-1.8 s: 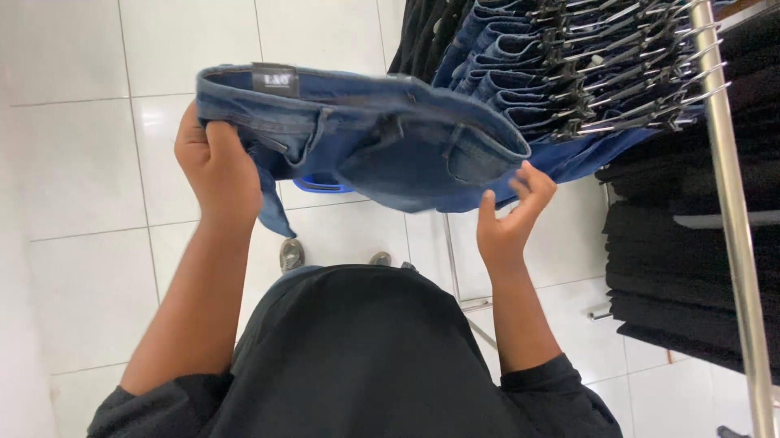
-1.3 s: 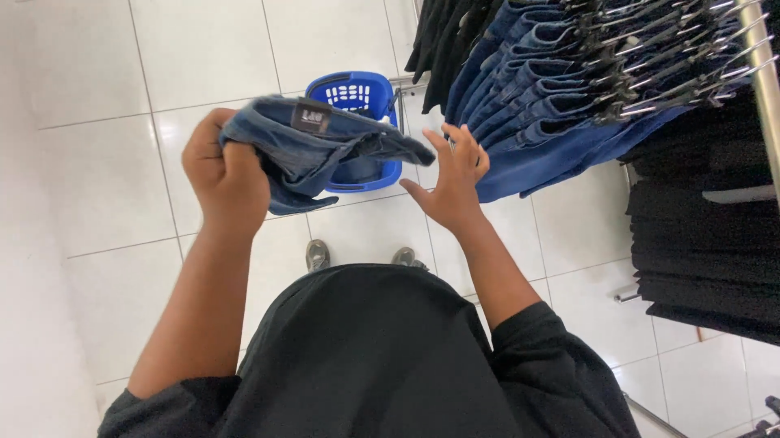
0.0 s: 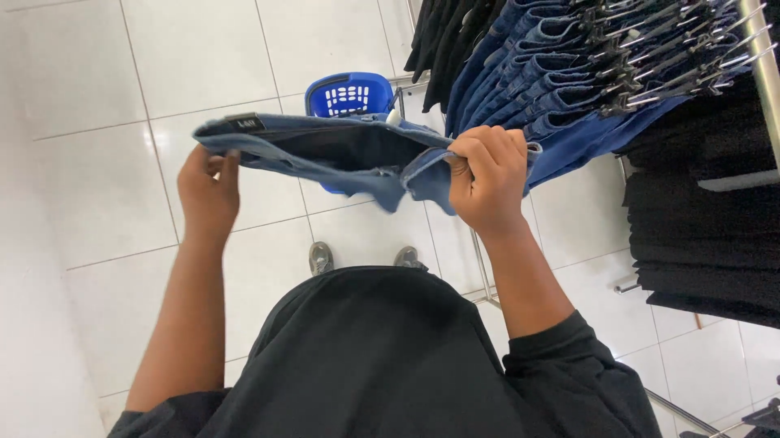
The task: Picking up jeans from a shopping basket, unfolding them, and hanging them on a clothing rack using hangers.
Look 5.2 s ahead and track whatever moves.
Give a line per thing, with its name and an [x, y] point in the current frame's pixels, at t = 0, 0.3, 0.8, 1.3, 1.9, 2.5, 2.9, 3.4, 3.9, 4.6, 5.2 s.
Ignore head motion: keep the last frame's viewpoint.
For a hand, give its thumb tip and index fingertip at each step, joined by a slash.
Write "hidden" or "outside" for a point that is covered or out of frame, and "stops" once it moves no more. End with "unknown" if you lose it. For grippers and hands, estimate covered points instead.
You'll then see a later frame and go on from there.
blue denim jean shorts: [366, 156] [398, 160] [388, 189] [344, 153] [345, 155] [345, 86] [353, 160] [343, 112] [344, 147] [392, 182] [497, 211]
left hand: [228, 158]/[223, 145] [303, 179]/[288, 127] [280, 180]/[281, 153] [203, 111]/[200, 119] [225, 157]/[240, 160] [172, 79]/[211, 63] [235, 163]/[256, 150] [176, 109]/[195, 96] [228, 158]/[236, 135] [287, 135]/[296, 123] [428, 153]/[438, 147]
right hand: [451, 141]/[446, 156] [428, 142]/[434, 153] [447, 174]/[468, 147] [473, 97]/[457, 99] [460, 151]/[457, 165] [529, 53]/[489, 17] [466, 146]/[442, 147] [508, 40]/[471, 5] [480, 135]/[449, 123] [516, 221]/[511, 222] [578, 235]/[582, 224]

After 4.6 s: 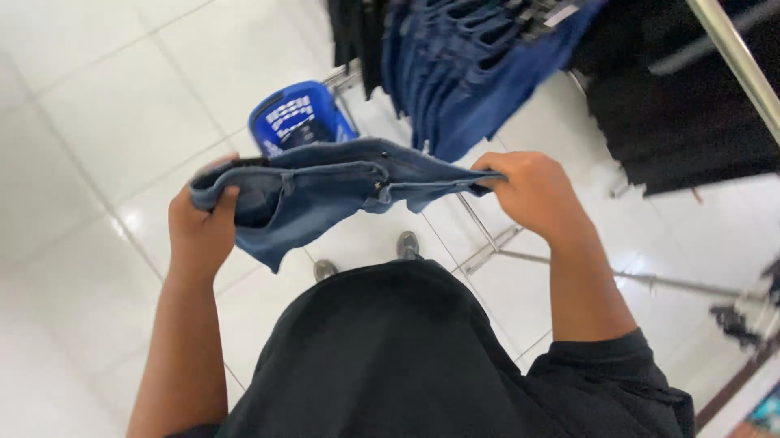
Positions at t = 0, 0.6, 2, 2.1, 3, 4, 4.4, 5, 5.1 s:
blue denim jean shorts: [347, 185] [459, 173] [482, 110] [479, 112] [481, 120] [382, 209] [387, 229] [396, 242] [393, 247]
metal hanger with black clips: outside outside outside outside [625, 64] [476, 208] [479, 231] [500, 251] [501, 256]
left hand: [229, 180]/[234, 165] [373, 143]/[381, 134] [438, 107]/[458, 91] [438, 108]/[457, 92] [433, 108]/[452, 97] [371, 171]/[395, 173] [366, 245]/[375, 205] [388, 230]/[393, 214] [384, 222]/[389, 221]
right hand: [479, 176]/[475, 179] [544, 166]/[543, 154] [549, 62]/[538, 32] [549, 61]/[538, 36] [544, 114]/[547, 93] [403, 212]/[420, 198] [410, 228]/[423, 220] [508, 248]/[493, 214] [508, 255]/[490, 209]

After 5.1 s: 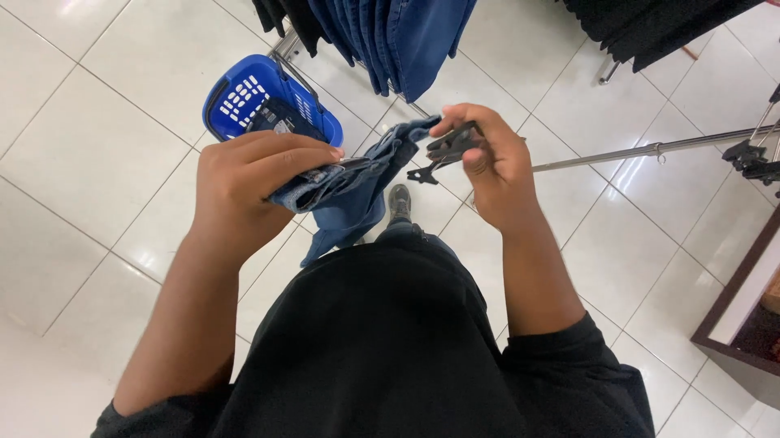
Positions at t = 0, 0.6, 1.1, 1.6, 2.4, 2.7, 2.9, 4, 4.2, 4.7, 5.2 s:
blue denim jean shorts: [347, 189] [340, 197] [329, 187] [325, 201] [289, 166] [306, 160] [321, 151] [387, 165] [387, 162] [384, 164] [387, 175]
metal hanger with black clips: [457, 156] [437, 161] [382, 153] [381, 177] [367, 133] [346, 126] [331, 140] [314, 151] [309, 146] [336, 145] [329, 156]
left hand: [329, 164]/[333, 161] [340, 184]/[338, 169] [322, 178]/[315, 165] [301, 219]/[300, 189] [145, 120]/[122, 117] [181, 111]/[172, 92] [280, 149]/[277, 152] [372, 153]/[372, 120] [365, 148]/[366, 123] [394, 169]/[394, 130] [389, 185]/[386, 132]
right hand: [471, 155]/[444, 115] [397, 177]/[386, 155] [444, 185]/[440, 156] [376, 176]/[407, 103] [424, 173]/[435, 156] [408, 178]/[421, 165] [390, 182]/[406, 168] [402, 165]/[413, 151] [396, 170]/[413, 154] [399, 178]/[426, 171] [396, 172]/[423, 167]

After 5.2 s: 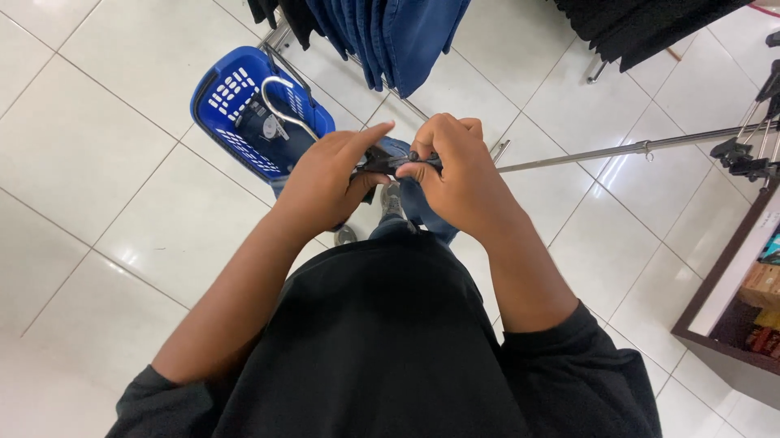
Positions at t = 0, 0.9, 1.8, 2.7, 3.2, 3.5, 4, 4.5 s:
blue denim jean shorts: [388, 168] [398, 168] [391, 163] [417, 193] [409, 189] [422, 180] [435, 115] [516, 10]
metal hanger with black clips: [329, 148] [368, 142] [342, 114] [355, 135] [360, 146] [364, 133] [397, 83] [440, 23]
left hand: [389, 179]/[386, 125] [279, 175]/[261, 112] [273, 124]/[249, 113] [400, 153]/[411, 130] [347, 163]/[352, 135] [366, 143]/[349, 152] [437, 67]/[423, 58] outside
right hand: [397, 165]/[425, 160] [478, 127]/[521, 141] [447, 138]/[457, 123] [430, 164]/[463, 149] [449, 161]/[497, 151] [485, 146]/[530, 137] [624, 46]/[657, 17] outside

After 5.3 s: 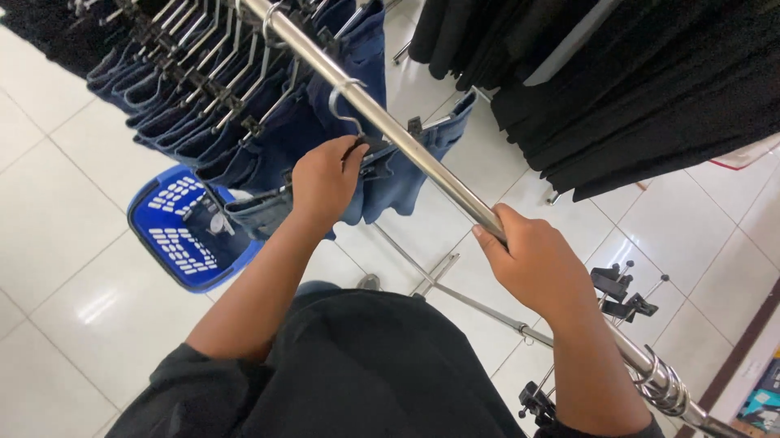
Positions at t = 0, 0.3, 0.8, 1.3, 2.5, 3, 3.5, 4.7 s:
blue denim jean shorts: [366, 183] [355, 175] [328, 152] [324, 147] [315, 173] [275, 195] [259, 226] [246, 285]
metal hanger with black clips: [363, 146] [361, 144] [319, 93] [300, 71] [323, 113] hidden hidden hidden
left hand: [365, 149]/[355, 142] [361, 141]/[353, 133] [318, 95]/[315, 113] [299, 79]/[292, 58] [283, 208]/[264, 213] [248, 226]/[244, 218] [197, 227]/[217, 229] [186, 289]/[200, 286]
right hand: [481, 227]/[497, 252] [483, 232]/[500, 254] [487, 237]/[519, 258] [490, 240]/[520, 260] [553, 264]/[555, 258] [347, 245]/[344, 247] [316, 216]/[310, 216] [305, 297]/[324, 315]

